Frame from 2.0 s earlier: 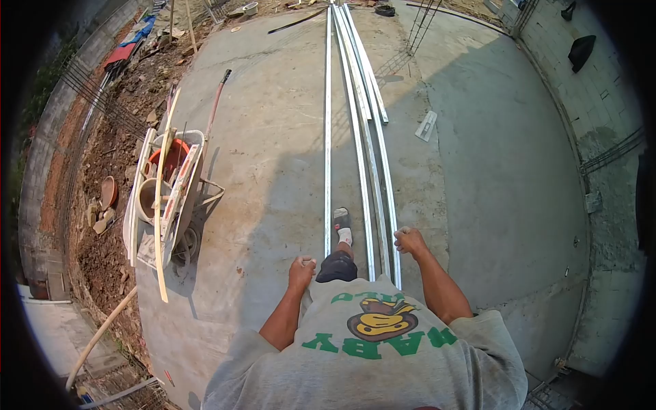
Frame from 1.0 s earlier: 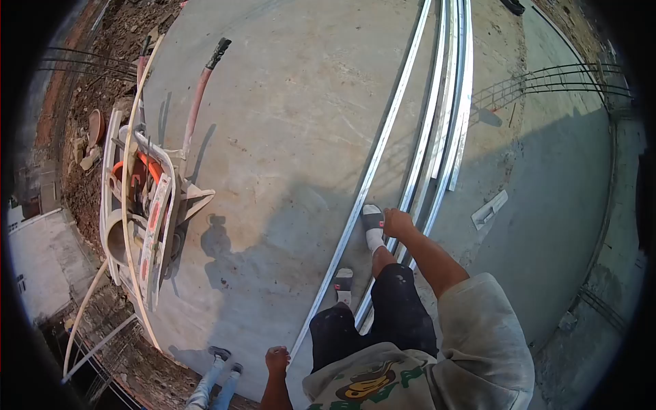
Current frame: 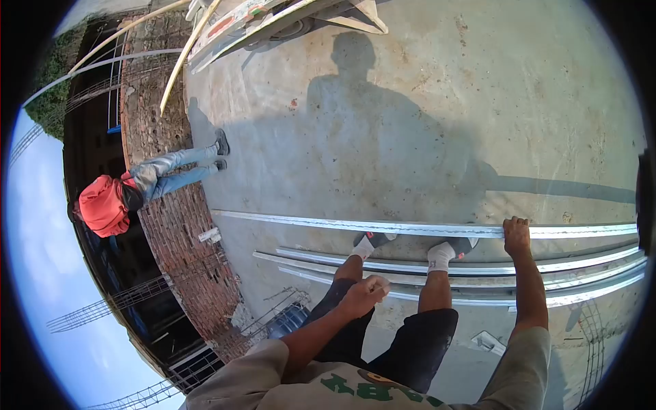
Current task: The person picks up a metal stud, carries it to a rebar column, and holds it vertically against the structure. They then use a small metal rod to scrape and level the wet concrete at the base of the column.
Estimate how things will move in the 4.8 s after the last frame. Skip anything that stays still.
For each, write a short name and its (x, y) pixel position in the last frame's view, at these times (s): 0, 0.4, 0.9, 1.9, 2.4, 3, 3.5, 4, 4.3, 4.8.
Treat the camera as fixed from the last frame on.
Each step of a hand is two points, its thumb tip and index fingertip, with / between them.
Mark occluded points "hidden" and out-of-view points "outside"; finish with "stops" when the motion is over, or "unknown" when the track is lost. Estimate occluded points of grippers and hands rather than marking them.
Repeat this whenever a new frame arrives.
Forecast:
long silver metal stud: (461, 231) (443, 241) (416, 270) (391, 239) (440, 228) (201, 270) (159, 212) (63, 201) hidden (27, 166)
left hand: (386, 289)/(384, 287) (373, 295)/(372, 292) (356, 337)/(360, 317) outside unknown
right hand: (510, 236)/(509, 226) (511, 260)/(507, 243) (417, 311)/(417, 296) unknown

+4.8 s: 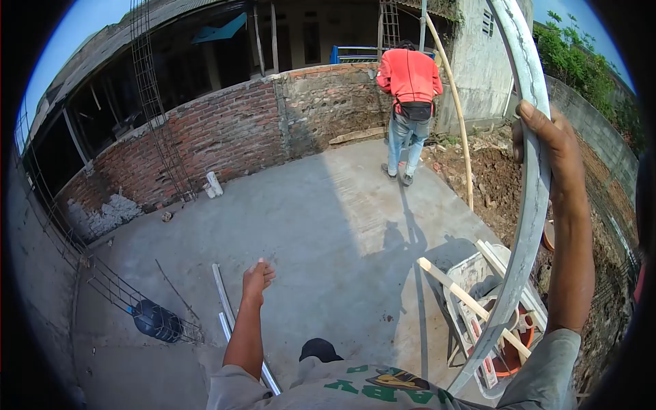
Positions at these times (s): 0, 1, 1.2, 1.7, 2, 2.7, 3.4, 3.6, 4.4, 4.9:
long silver metal stud: (536, 154) (395, 78) (390, 71) (374, 62) (371, 61) (374, 60) (388, 68) (392, 70) (407, 76) (409, 74)
left hand: (262, 259)/(269, 264) (269, 211)/(270, 217) (279, 187)/(279, 193) (295, 158)/(293, 163) (321, 111)/(317, 110) (359, 79)/(362, 80) (376, 78)/(379, 77) (378, 77)/(381, 76) (391, 79)/(392, 79) (388, 79)/(391, 80)
right hand: (520, 104)/(519, 116) (394, 44)/(404, 47) (392, 44)/(400, 47) (386, 49)/(393, 52) (387, 50)/(394, 52) (397, 55)/(401, 58) (400, 77)/(403, 80) (400, 90)/(402, 93) (392, 121)/(389, 122) (397, 114)/(393, 114)

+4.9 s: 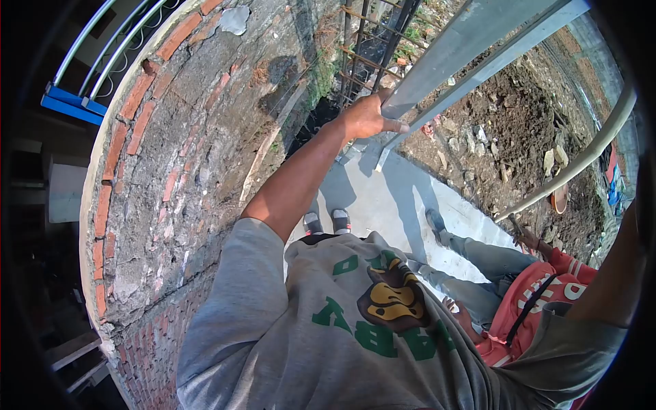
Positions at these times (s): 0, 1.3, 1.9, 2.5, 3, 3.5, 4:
long silver metal stud: (461, 41) (458, 21) hidden hidden hidden hidden hidden
left hand: (407, 133)/(398, 97) (385, 126)/(383, 96) (394, 135)/(394, 104) unknown
right hand: (461, 301)/(451, 301) (532, 203)/(533, 194) unknown

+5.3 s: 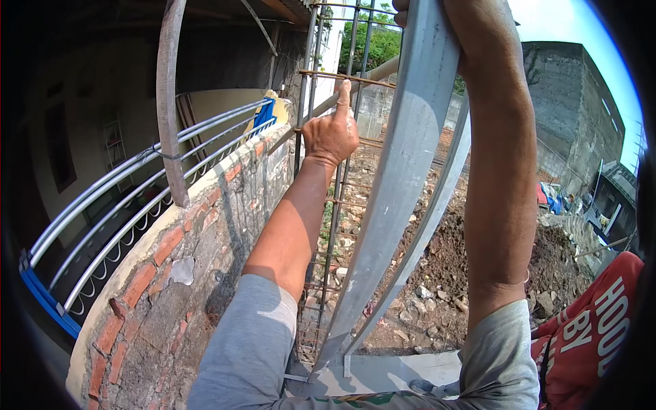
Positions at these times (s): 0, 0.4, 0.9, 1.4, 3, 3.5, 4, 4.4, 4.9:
long silver metal stud: (420, 108) (441, 49) (470, 38) (544, 12) hidden (356, 320) (273, 396) hidden hidden

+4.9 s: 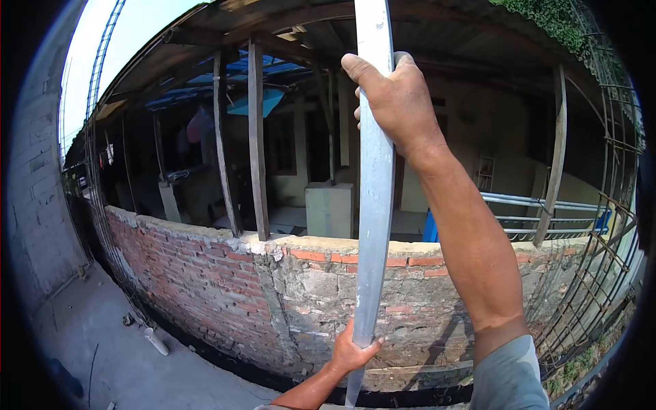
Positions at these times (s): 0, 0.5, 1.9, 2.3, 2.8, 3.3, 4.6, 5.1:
long silver metal stud: (376, 164) (289, 184) (256, 199) (245, 233) (239, 313) (239, 313) hidden hidden
left hand: (383, 340)/(366, 324) (308, 344)/(294, 330) (268, 353)/(240, 327) (264, 357)/(252, 339) (343, 369)/(343, 365) (436, 372)/(434, 368) outside unknown
right hand: (351, 64)/(379, 68) (250, 108)/(283, 106) (223, 155)/(250, 148) (225, 184)/(256, 173) (374, 368)/(382, 374) outside outside unknown

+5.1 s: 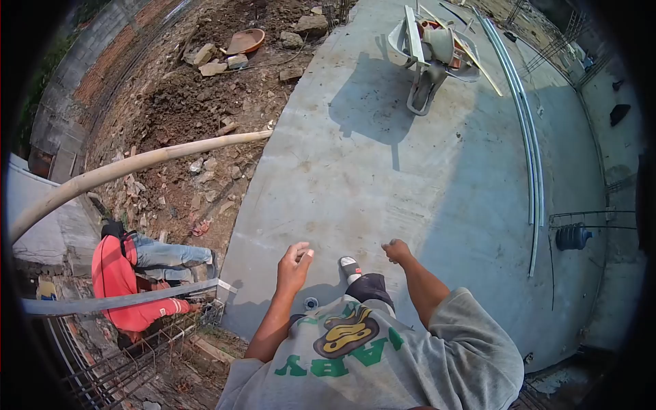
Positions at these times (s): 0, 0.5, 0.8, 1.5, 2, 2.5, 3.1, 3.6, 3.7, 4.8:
left hand: (306, 253)/(304, 247) (332, 184)/(333, 181) (344, 118)/(344, 116) (474, 111)/(471, 113) (503, 92)/(500, 95) (528, 68)/(526, 69) (520, 67)/(518, 69) (509, 14)/(507, 15) (506, 14)/(503, 15) outside
right hand: (384, 246)/(389, 251) (390, 211)/(391, 214) (429, 195)/(429, 195) (495, 175)/(494, 178) (514, 125)/(513, 128) (544, 150)/(543, 150) (524, 55)/(523, 58) (524, 33)/(524, 35) (522, 31)/(521, 34) outside

